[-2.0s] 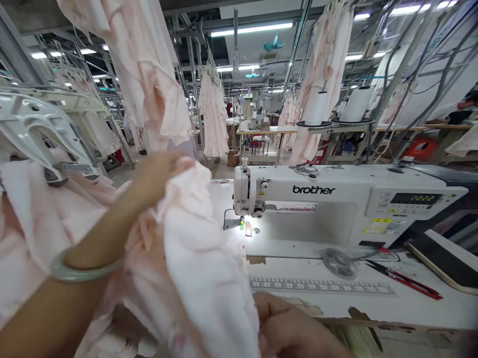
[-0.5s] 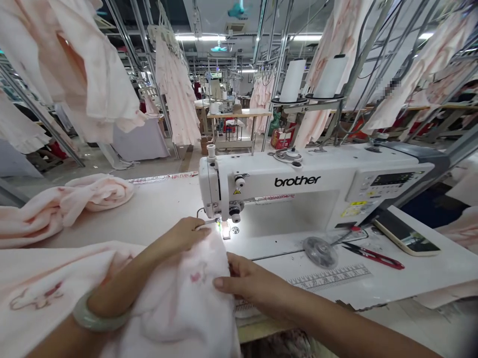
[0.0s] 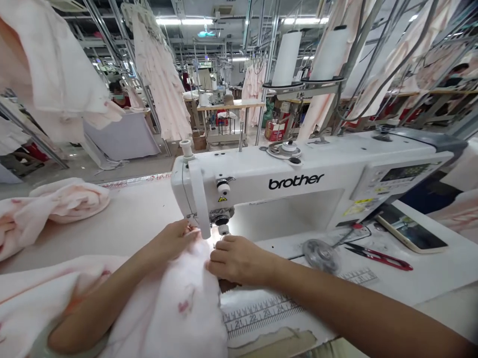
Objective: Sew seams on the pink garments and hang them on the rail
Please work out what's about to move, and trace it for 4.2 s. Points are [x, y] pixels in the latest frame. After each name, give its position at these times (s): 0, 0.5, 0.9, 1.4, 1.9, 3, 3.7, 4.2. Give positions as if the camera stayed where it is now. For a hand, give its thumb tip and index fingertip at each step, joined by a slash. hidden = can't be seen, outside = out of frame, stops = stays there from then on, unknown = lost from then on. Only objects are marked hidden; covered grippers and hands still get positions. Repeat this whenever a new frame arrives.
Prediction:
pink fleece garment with ruffle trim: [153, 313] [164, 303] [117, 286] [110, 292] [112, 295] [113, 293] [111, 278] [125, 274]
left hand: [204, 233]/[189, 239] [204, 239]/[196, 244] [201, 252]/[196, 262] [203, 249]/[198, 257] [202, 249]/[196, 256] [199, 247]/[193, 256] [196, 236]/[195, 245] [197, 237]/[191, 242]
right hand: [213, 268]/[213, 266] [213, 268]/[208, 264] [215, 280]/[216, 285] [214, 272]/[213, 272] [212, 273]/[213, 268] [213, 275]/[212, 263] [213, 260]/[213, 253] [216, 262]/[213, 248]

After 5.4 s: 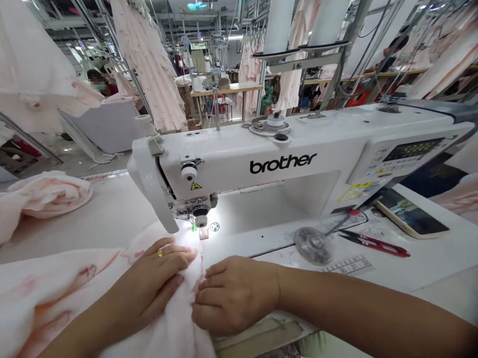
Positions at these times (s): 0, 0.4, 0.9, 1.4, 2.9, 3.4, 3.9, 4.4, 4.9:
pink fleece garment with ruffle trim: [97, 283] [85, 277] [90, 278] [87, 274] [84, 277] [94, 274] [98, 277] [107, 272] [111, 273]
left hand: [177, 275]/[196, 264] [178, 263]/[198, 256] [183, 296]/[193, 256] [160, 240]/[164, 243] [178, 249]/[191, 249] [177, 233]/[177, 243] [172, 245]/[182, 246] [178, 251]/[186, 255] [180, 261]/[197, 261]
right hand: [199, 314]/[210, 310] [199, 297]/[208, 298] [196, 309]/[208, 309] [197, 337]/[206, 306] [203, 273]/[209, 273] [199, 258]/[188, 248] [199, 259]/[193, 255] [201, 265]/[204, 262] [205, 268]/[212, 267]

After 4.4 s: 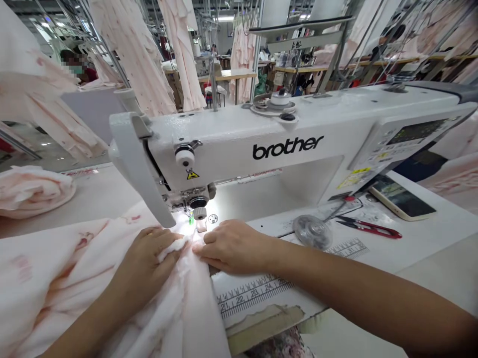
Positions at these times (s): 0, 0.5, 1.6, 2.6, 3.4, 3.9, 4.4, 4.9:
pink fleece garment with ruffle trim: [97, 273] [102, 274] [93, 268] [81, 282] [70, 280] [30, 340] [19, 313] outside
left hand: [176, 246]/[184, 249] [179, 256]/[196, 255] [182, 244]/[195, 237] [183, 249]/[194, 248] [179, 238]/[195, 232] [173, 286]/[176, 243] [141, 267]/[163, 241] unknown
right hand: [201, 258]/[203, 255] [205, 261]/[212, 260] [204, 252]/[206, 247] [199, 252]/[192, 236] [202, 241]/[199, 227] outside/[231, 332] outside outside

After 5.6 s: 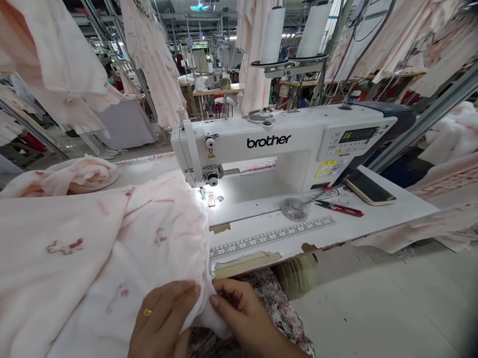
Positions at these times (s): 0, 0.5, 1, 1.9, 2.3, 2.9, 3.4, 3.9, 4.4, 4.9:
pink fleece garment with ruffle trim: [112, 259] [116, 254] [116, 240] [144, 220] [144, 212] [146, 211] [148, 213] [138, 208] [136, 212] [136, 213]
right hand: [208, 298]/[202, 303] [215, 286]/[210, 291] [205, 282]/[208, 281] [225, 271]/[214, 275] [222, 255]/[211, 258] [215, 247]/[221, 249] [215, 244]/[222, 247] [212, 227]/[217, 231] [211, 225]/[213, 225] [214, 225]/[216, 232]

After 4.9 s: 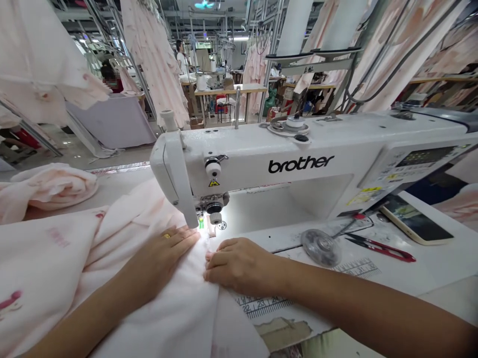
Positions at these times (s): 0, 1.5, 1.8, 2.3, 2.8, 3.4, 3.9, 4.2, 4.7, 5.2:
pink fleece garment with ruffle trim: [101, 259] [97, 250] [97, 256] [117, 254] [118, 254] [123, 254] [126, 255] [124, 255] [125, 256] [124, 252]
right hand: [213, 272]/[215, 280] [202, 240]/[201, 240] [208, 248]/[213, 250] [217, 255]/[213, 261] [217, 257]/[216, 261] [217, 258]/[224, 261] stops

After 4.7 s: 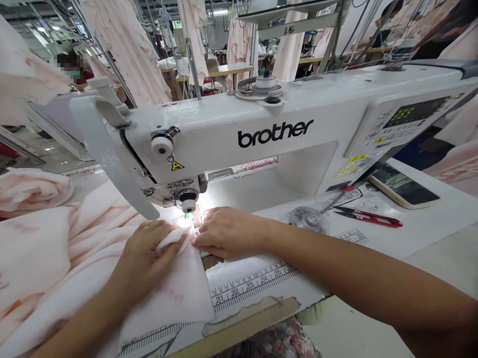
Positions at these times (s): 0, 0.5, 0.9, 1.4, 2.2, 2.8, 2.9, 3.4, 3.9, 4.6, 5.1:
pink fleece garment with ruffle trim: [93, 259] [92, 254] [74, 260] [71, 254] [69, 253] [68, 255] [62, 256] [72, 248] [67, 245] stops
left hand: [182, 236]/[176, 247] [178, 251]/[192, 246] [170, 250]/[193, 246] [168, 234]/[188, 231] [165, 236]/[181, 232] [160, 245]/[183, 231] [155, 242]/[178, 231] [178, 248]/[187, 245] [178, 246]/[191, 241] [177, 242]/[180, 250] [176, 246]/[184, 251]
right hand: [201, 246]/[210, 248] [202, 248]/[213, 249] [192, 243]/[193, 238] [194, 234]/[194, 228] [196, 259]/[193, 250] [197, 284]/[202, 266] [196, 283]/[203, 267] [198, 288]/[207, 272] [199, 287]/[207, 271] [198, 271]/[197, 263] [198, 264]/[199, 259]

